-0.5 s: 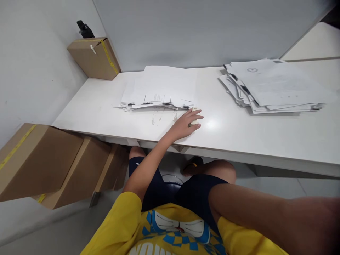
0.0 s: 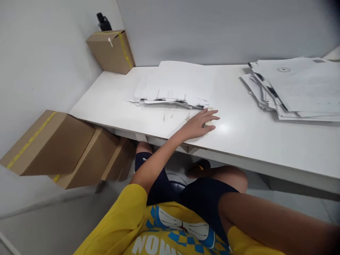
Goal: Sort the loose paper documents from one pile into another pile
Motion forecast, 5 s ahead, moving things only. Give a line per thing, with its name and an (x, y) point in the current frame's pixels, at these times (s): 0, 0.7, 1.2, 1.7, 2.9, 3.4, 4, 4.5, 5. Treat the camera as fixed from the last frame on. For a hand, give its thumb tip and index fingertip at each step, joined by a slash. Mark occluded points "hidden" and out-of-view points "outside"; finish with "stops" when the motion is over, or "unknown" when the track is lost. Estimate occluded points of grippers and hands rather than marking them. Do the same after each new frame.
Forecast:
document set with small bordered text box: (180, 84) (180, 84) (183, 80) outside (202, 79) (214, 51) (205, 60) (211, 52) (211, 56)
left hand: (217, 126)/(220, 121) (167, 100)/(170, 93) (167, 92)/(167, 91) (141, 56)/(144, 53) (185, 94)/(193, 96) (179, 76)/(161, 56) (166, 68)/(157, 71) (168, 66)/(161, 67) (169, 70)/(166, 81)

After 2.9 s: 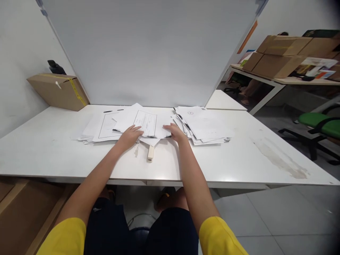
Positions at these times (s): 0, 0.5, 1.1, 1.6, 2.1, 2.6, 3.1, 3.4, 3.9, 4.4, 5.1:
document set with small bordered text box: (146, 123) (143, 110) (139, 114) (143, 110) (146, 111) (166, 206) (183, 200) (190, 190) (191, 185) stops
cream stapler: (151, 153) (151, 153) (151, 153) (151, 153) (151, 153) (151, 153) (151, 153) (151, 153) (157, 140) stops
left hand: (137, 134)/(144, 135) (126, 122)/(109, 108) (115, 117)/(109, 118) (117, 115)/(112, 115) (119, 118)/(117, 125) (129, 218)/(127, 220) (137, 185)/(136, 180) (145, 168)/(146, 154) (156, 162)/(159, 144) unknown
right hand: (163, 123)/(162, 123) (171, 117)/(171, 118) (169, 118)/(174, 115) (174, 118)/(180, 112) unknown

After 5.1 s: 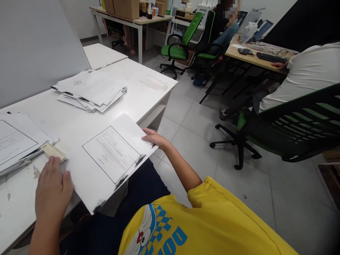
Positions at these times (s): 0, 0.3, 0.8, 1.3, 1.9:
document set with small bordered text box: (110, 156) (110, 156) (110, 155) (123, 114) (85, 84)
left hand: (69, 171)/(56, 156) (68, 170)/(58, 155) (62, 177)/(59, 156) (60, 174)/(55, 154) (56, 183)/(56, 160)
right hand: (141, 138)/(136, 132) (142, 137)/(136, 132) (141, 136)/(135, 130) (152, 121)/(150, 114) (104, 100)/(105, 94)

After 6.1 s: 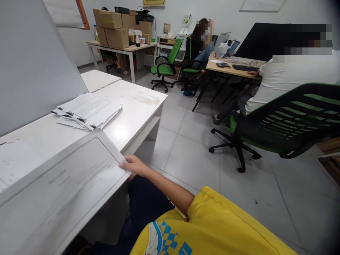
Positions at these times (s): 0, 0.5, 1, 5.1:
certificate sheets with large border: (58, 195) (101, 198) (114, 181) (90, 125)
right hand: (117, 167)/(117, 166) (137, 162)/(136, 162) (147, 160)/(145, 158) (116, 127)/(122, 120)

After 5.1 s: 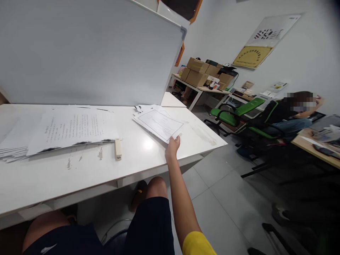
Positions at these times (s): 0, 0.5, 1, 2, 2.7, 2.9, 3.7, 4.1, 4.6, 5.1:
certificate sheets with large border: (161, 124) (163, 126) (156, 124) stops
text pages with black edge smudges: (72, 128) (72, 128) (72, 128) (66, 132) (38, 128) (52, 130) outside outside outside (33, 193)
right hand: (172, 136)/(178, 134) (173, 139)/(180, 137) (167, 136)/(177, 133) (165, 131)/(167, 128) (96, 144)/(96, 145) (97, 139)/(98, 144) (111, 184)/(110, 176) (99, 205)/(99, 196) (105, 166)/(105, 151) (118, 167)/(117, 161)

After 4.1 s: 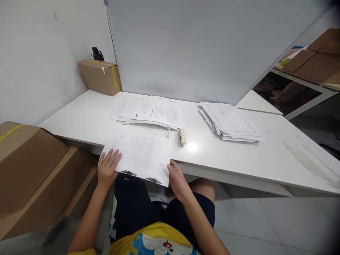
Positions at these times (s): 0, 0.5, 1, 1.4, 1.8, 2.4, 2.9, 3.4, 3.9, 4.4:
text pages with black edge smudges: (140, 154) (156, 134) (156, 134) (153, 132) (165, 133) (208, 176) (216, 177) (218, 173) (214, 172) (259, 152)
left hand: (120, 165)/(122, 153) (123, 140)/(118, 122) (122, 125)/(121, 113) (125, 126)/(117, 116) (131, 129)/(126, 126) (167, 162)/(163, 146) (175, 159)/(174, 151) (178, 147)/(188, 138) (174, 146)/(187, 141) (174, 148)/(189, 139)
right hand: (168, 164)/(165, 159) (181, 139)/(183, 128) (182, 145)/(181, 141) (180, 145)/(184, 135) (191, 154)/(189, 150) (245, 194)/(238, 183) (252, 196)/(249, 186) (260, 190)/(257, 180) (257, 189)/(252, 179) (325, 184)/(339, 170)

